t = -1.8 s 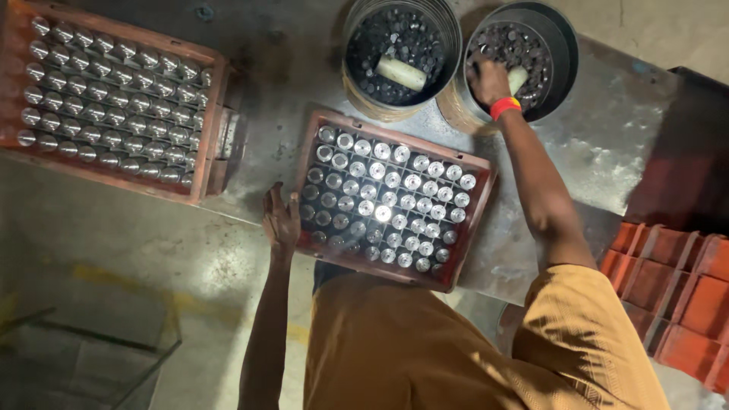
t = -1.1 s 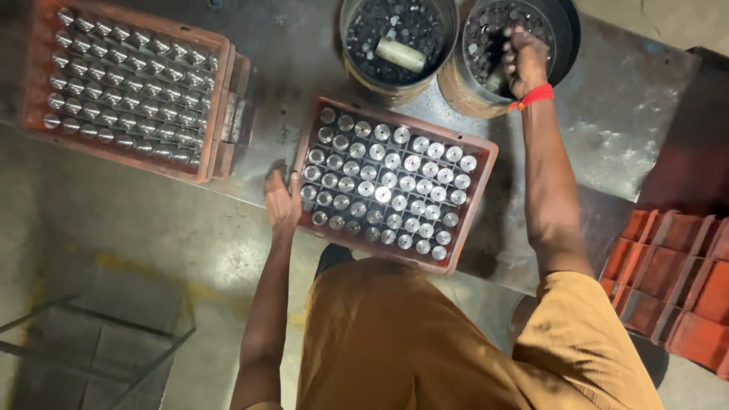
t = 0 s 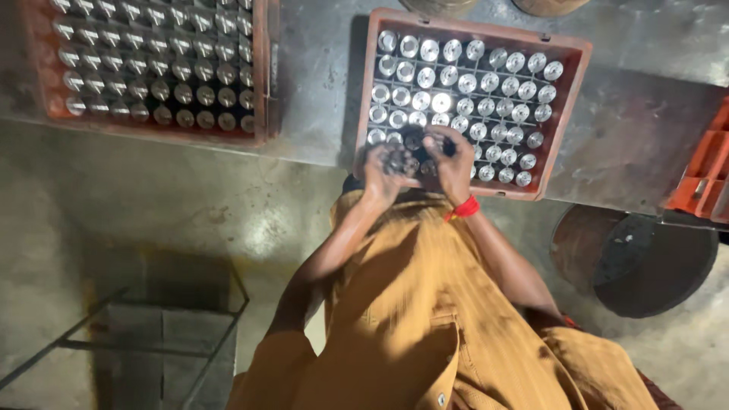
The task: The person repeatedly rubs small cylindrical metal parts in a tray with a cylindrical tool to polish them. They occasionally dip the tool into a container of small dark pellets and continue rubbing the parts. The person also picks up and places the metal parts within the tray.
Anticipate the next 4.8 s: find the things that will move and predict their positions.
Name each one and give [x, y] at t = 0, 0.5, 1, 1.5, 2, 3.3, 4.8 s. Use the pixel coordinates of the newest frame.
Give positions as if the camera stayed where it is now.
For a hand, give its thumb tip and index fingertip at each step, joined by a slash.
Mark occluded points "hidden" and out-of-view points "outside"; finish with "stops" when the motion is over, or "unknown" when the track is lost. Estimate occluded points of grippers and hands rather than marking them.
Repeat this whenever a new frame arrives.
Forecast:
handful of small dark pellets: [396, 161] [380, 163] [393, 159] [383, 161] [405, 163] [402, 134] [387, 149]
left hand: [386, 143]/[403, 146] [365, 145]/[381, 147] [404, 137]/[419, 150] [375, 140]/[386, 143] [409, 144]/[414, 137] [403, 105]/[407, 105] [381, 132]/[388, 127]
right hand: [423, 144]/[427, 135] [406, 165]/[409, 162] [417, 167]/[418, 154] [416, 143]/[420, 140] [415, 151]/[410, 136] [409, 127]/[409, 116] [428, 108]/[429, 101]

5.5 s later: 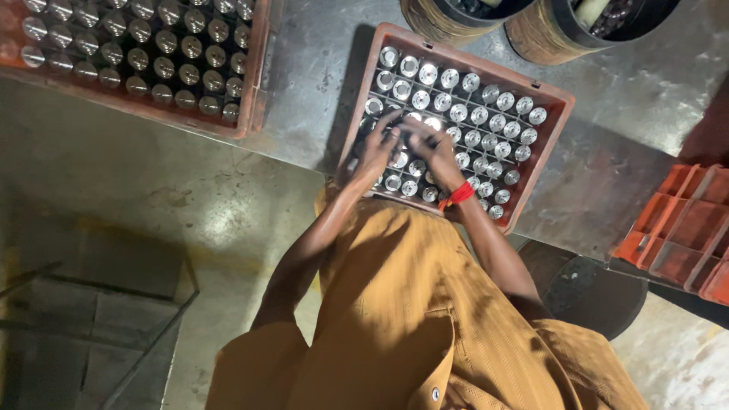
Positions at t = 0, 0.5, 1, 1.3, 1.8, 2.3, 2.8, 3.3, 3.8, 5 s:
handful of small dark pellets: [387, 139] [379, 150] [385, 147] [377, 152] [389, 158] [379, 184] [399, 187] [394, 183] [401, 179] [418, 181]
left hand: [397, 130]/[400, 118] [379, 128]/[385, 132] [392, 132]/[399, 124] [376, 130]/[384, 133] [394, 154]/[395, 138] [376, 161]/[385, 169] [409, 177]/[412, 166] [399, 164]/[404, 162] [413, 166]/[419, 162] [430, 183]/[432, 172]
right hand: [408, 132]/[406, 121] [417, 95]/[424, 91] [410, 125]/[412, 111] [427, 71]/[432, 68] [407, 150]/[403, 140] [406, 195]/[409, 193] [412, 187]/[411, 179] [424, 195]/[426, 189] [424, 182]/[423, 176] [440, 190]/[442, 179]

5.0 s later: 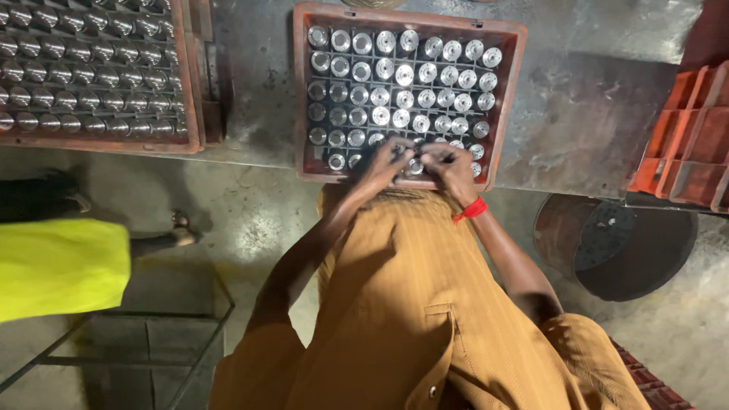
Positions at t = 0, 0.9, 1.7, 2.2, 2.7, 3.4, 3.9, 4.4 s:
handful of small dark pellets: hidden hidden hidden hidden hidden outside [435, 95] [382, 142]
left hand: [410, 155]/[411, 144] [381, 154]/[383, 150] [404, 148]/[404, 141] [348, 131]/[343, 126] [347, 132]/[339, 129] [349, 131]/[340, 133] [354, 125]/[361, 123] [381, 115]/[404, 111]
right hand: [422, 160]/[422, 149] [447, 151]/[448, 146] [454, 174]/[453, 170] [454, 126]/[455, 120] unknown

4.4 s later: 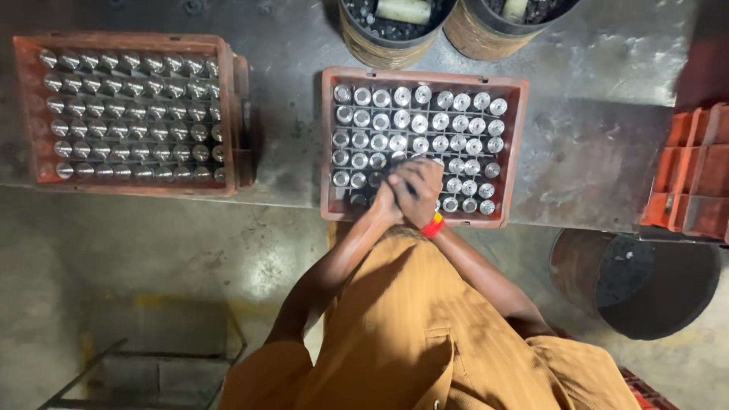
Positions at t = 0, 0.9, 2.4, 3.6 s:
handful of small dark pellets: [399, 182] [378, 192] [411, 193] [411, 196]
left hand: [396, 158]/[417, 153] [377, 170]/[385, 174] [416, 172]/[420, 169] [411, 173]/[421, 171]
right hand: [395, 175]/[398, 170] [398, 179]/[400, 172] [432, 180]/[432, 173] [445, 185]/[449, 181]

